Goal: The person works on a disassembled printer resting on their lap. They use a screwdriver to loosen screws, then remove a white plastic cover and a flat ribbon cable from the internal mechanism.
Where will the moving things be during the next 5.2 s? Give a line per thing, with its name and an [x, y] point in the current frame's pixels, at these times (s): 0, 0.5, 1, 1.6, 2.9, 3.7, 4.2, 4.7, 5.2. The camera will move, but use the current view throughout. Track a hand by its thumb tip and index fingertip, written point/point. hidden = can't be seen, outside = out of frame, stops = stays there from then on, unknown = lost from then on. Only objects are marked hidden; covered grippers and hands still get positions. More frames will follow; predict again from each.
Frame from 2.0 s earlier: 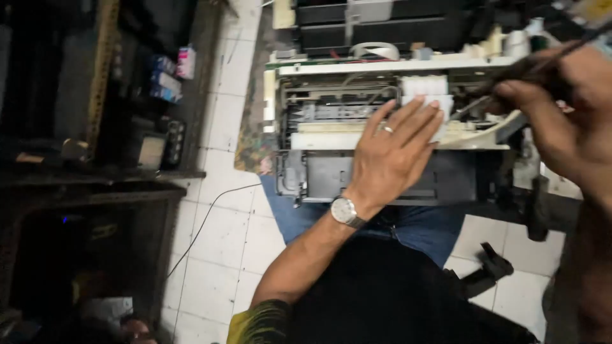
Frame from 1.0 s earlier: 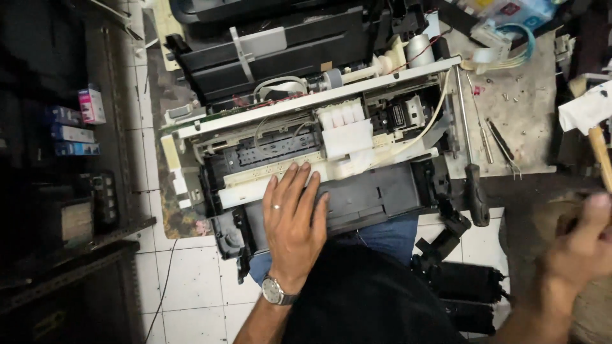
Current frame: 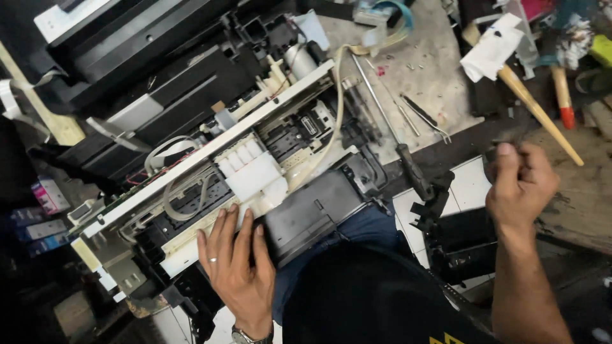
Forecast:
long screwdriver with teal handle: [505, 153] [419, 108] [397, 117] [402, 126] stops
small silver screw: hidden hidden hidden hidden [388, 260] [330, 281] [319, 265] [313, 261] [309, 245]
left hand: [257, 228]/[249, 211] [253, 232]/[246, 220] [254, 232]/[250, 223] [252, 237]/[250, 227] [351, 273]/[349, 263] [330, 286]/[331, 287] [317, 267]/[319, 272] [310, 263]/[313, 267] [305, 249]/[308, 245]
right hand: [508, 147]/[504, 155] [445, 170]/[451, 152] [425, 174]/[427, 155] [437, 72]/[443, 56] [388, 267]/[388, 263] [426, 206]/[433, 197] [442, 103]/[457, 121] [438, 85]/[438, 75] [431, 183]/[442, 164]

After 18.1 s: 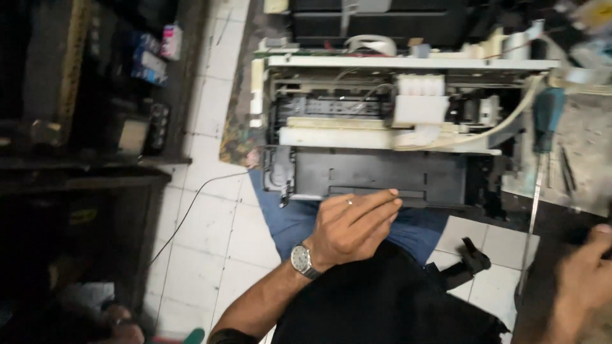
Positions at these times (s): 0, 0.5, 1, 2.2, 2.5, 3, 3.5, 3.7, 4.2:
white print head carriage: [421, 101] [421, 101] [421, 101] [421, 101] [421, 101] [421, 101] [421, 101] [421, 101] [433, 109]
left hand: [395, 214]/[401, 205] [342, 240]/[341, 227] [256, 228]/[261, 239] [269, 193]/[272, 194] [230, 197]/[234, 201] [330, 197]/[327, 174] [269, 147]/[283, 130] [279, 152]/[292, 133] [277, 149]/[281, 123]
right hand: [606, 229]/[600, 238] [583, 215]/[577, 250] [514, 327]/[499, 313] [341, 201]/[339, 186] [360, 203]/[358, 204] [479, 211]/[486, 196] [453, 165]/[455, 162] [456, 162]/[461, 164] [443, 141]/[451, 143]

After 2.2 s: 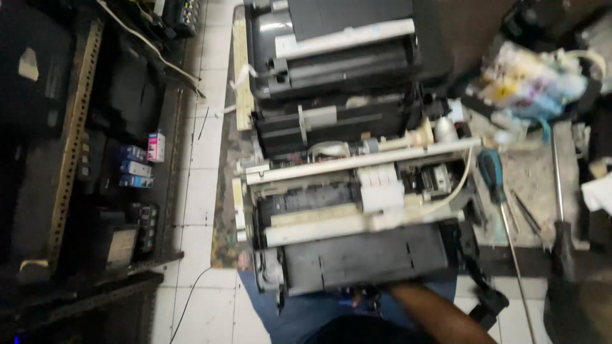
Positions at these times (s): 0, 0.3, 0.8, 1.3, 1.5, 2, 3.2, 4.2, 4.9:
white print head carriage: [381, 188] [381, 188] [381, 188] [381, 188] [381, 188] [394, 191] [288, 202] stops
flat cream ribbon of ink tubes: [453, 196] [453, 196] [453, 196] [453, 196] [453, 196] [453, 196] [410, 182] [416, 191] [393, 208]
left hand: [269, 274]/[273, 274] [232, 290]/[237, 293] [327, 290]/[320, 269] [266, 254]/[275, 237] [275, 254]/[284, 235] [273, 253]/[272, 229] [301, 262]/[300, 247] [335, 235]/[336, 228] [361, 224]/[353, 216]
right hand: [341, 267]/[336, 252] [359, 267]/[358, 267] [457, 271]/[459, 256] [423, 234]/[425, 230] [425, 231]/[430, 231] [410, 215]/[416, 216] [517, 179]/[531, 139] [511, 174]/[516, 140] [402, 222]/[406, 211]

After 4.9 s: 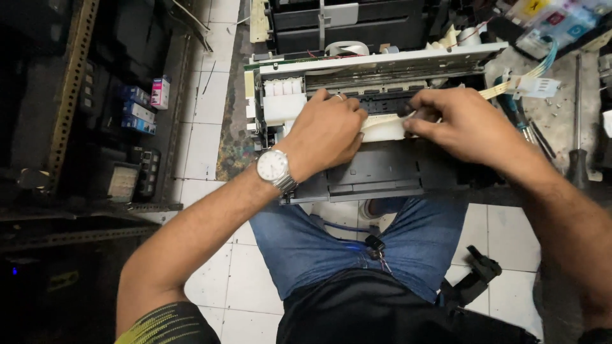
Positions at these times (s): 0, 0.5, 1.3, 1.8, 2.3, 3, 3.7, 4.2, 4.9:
long screwdriver with teal handle: [514, 115] [514, 115] [514, 115] [514, 115] [542, 133] outside outside outside outside
long screwdriver with black handle: [578, 139] [578, 139] [578, 139] [578, 139] [578, 139] [578, 139] [578, 139] [578, 139] outside
flat cream ribbon of ink tubes: [397, 119] [427, 111] [429, 110] [420, 101] [418, 94] [418, 93] stops
black tweezers and thin metal tool: [540, 140] [540, 140] [540, 140] [540, 140] [540, 140] [540, 140] [540, 140] [536, 131] [582, 124]
left hand: [362, 135]/[354, 127] [377, 130]/[382, 118] [378, 131]/[377, 121] [377, 128]/[368, 119] [377, 119]/[362, 111] [378, 117]/[368, 109] [379, 110]/[370, 103] stops
right hand: [406, 127]/[411, 119] [436, 121]/[445, 101] [544, 73]/[550, 60] [545, 123]/[557, 112] [518, 148]/[552, 149] outside outside [520, 146]/[549, 145] [575, 132]/[591, 143]

